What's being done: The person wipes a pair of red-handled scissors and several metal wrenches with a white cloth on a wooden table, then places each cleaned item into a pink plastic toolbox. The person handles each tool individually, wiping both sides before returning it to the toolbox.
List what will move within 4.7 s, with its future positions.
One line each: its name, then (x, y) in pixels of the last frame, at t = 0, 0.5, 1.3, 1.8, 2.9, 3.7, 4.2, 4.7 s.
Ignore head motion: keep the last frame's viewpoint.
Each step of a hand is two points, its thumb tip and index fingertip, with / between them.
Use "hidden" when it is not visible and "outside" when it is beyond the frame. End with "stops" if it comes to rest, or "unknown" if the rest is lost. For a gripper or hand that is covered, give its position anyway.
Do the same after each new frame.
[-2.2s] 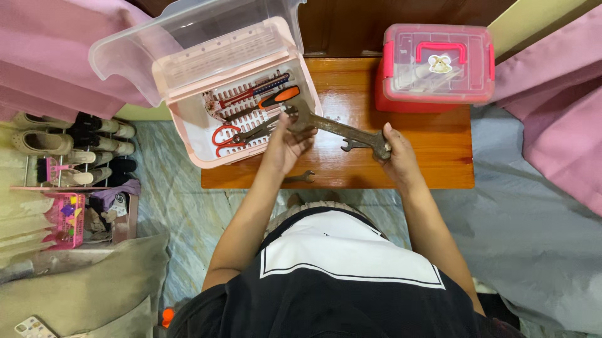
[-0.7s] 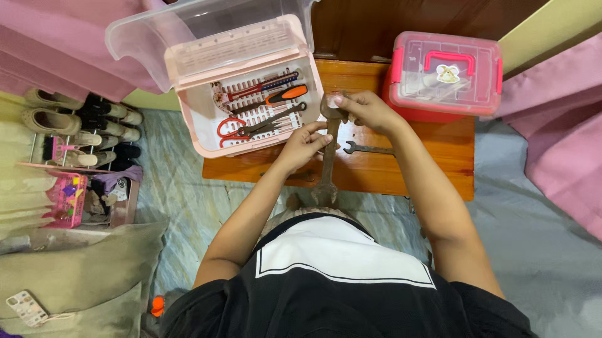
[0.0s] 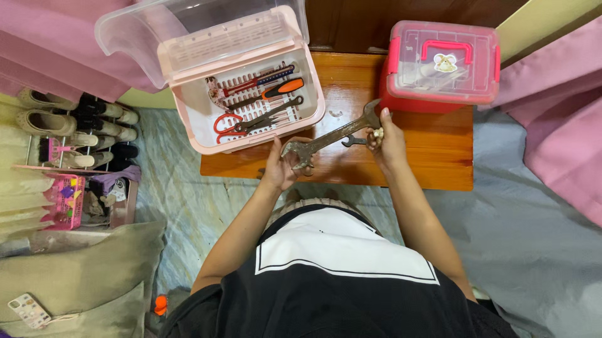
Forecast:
large rusty open-end wrench: (335, 136) (333, 142) (331, 148) (328, 143) (331, 143) (332, 136) (338, 139) (353, 151)
small wadded white cloth: (377, 134) (405, 128) (361, 132) hidden (351, 129) (374, 147) (384, 148) (398, 148)
left hand: (274, 137)/(307, 141) (297, 139)/(306, 146) (297, 142)/(305, 151) (293, 140)/(300, 148) (299, 137)/(307, 145) (292, 133)/(300, 140) (297, 134)/(310, 144) (290, 131)/(317, 169)
right hand: (389, 110)/(372, 125) (408, 123)/(408, 119) (365, 137)/(357, 122) (358, 151)/(344, 139) (358, 140)/(349, 128) (386, 122)/(369, 129) (400, 123)/(383, 127) (423, 130)/(402, 130)

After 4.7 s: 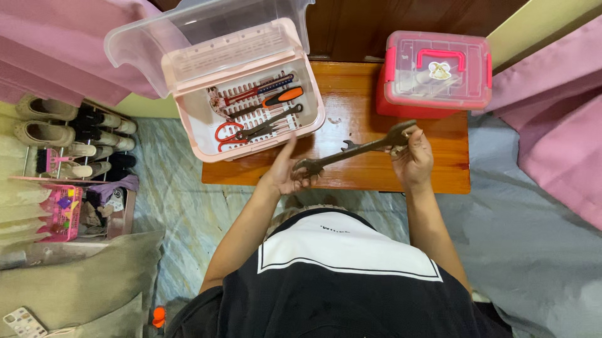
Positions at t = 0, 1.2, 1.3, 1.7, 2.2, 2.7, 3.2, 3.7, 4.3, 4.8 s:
large rusty open-end wrench: (354, 152) (344, 143) (335, 135) (326, 131) (333, 142) (335, 144) (334, 144) (338, 146) (339, 149) (340, 150)
small wadded white cloth: (398, 148) (421, 128) (426, 124) (403, 119) (353, 133) (346, 136) (349, 135) (372, 128) (377, 128) (377, 131)
left hand: (291, 134)/(319, 171) (309, 171)/(304, 158) (307, 166)/(298, 154) (299, 162)/(289, 151) (310, 167)/(301, 152) (311, 169)/(302, 153) (311, 171)/(302, 154) (312, 172)/(304, 157) stops
right hand: (422, 131)/(401, 131) (425, 125)/(419, 114) (425, 124)/(432, 111) (394, 120)/(400, 108) (363, 142)/(350, 127) (352, 149)/(344, 136) (356, 149)/(349, 134) (375, 139)/(371, 124) stops

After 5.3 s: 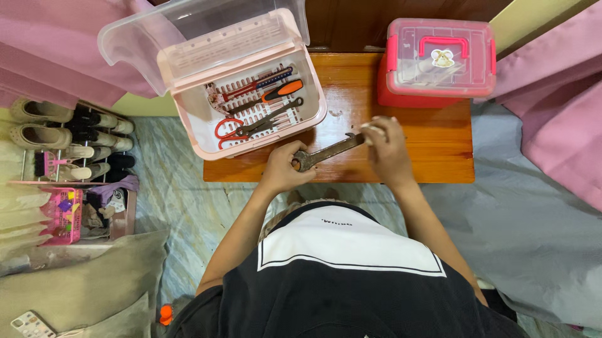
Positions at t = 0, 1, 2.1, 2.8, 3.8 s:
large rusty open-end wrench: (340, 146) (341, 168) (337, 151) (343, 130) (330, 148)
small wadded white cloth: (373, 131) (384, 159) hidden hidden (369, 154)
left hand: (314, 170)/(306, 154) (307, 177)/(306, 157) (298, 133)/(304, 134) (306, 143)/(321, 144) (297, 150)/(299, 162)
right hand: (370, 140)/(363, 129) (372, 169)/(377, 177) (337, 119)/(337, 124) (349, 85)/(351, 105) (378, 134)/(365, 145)

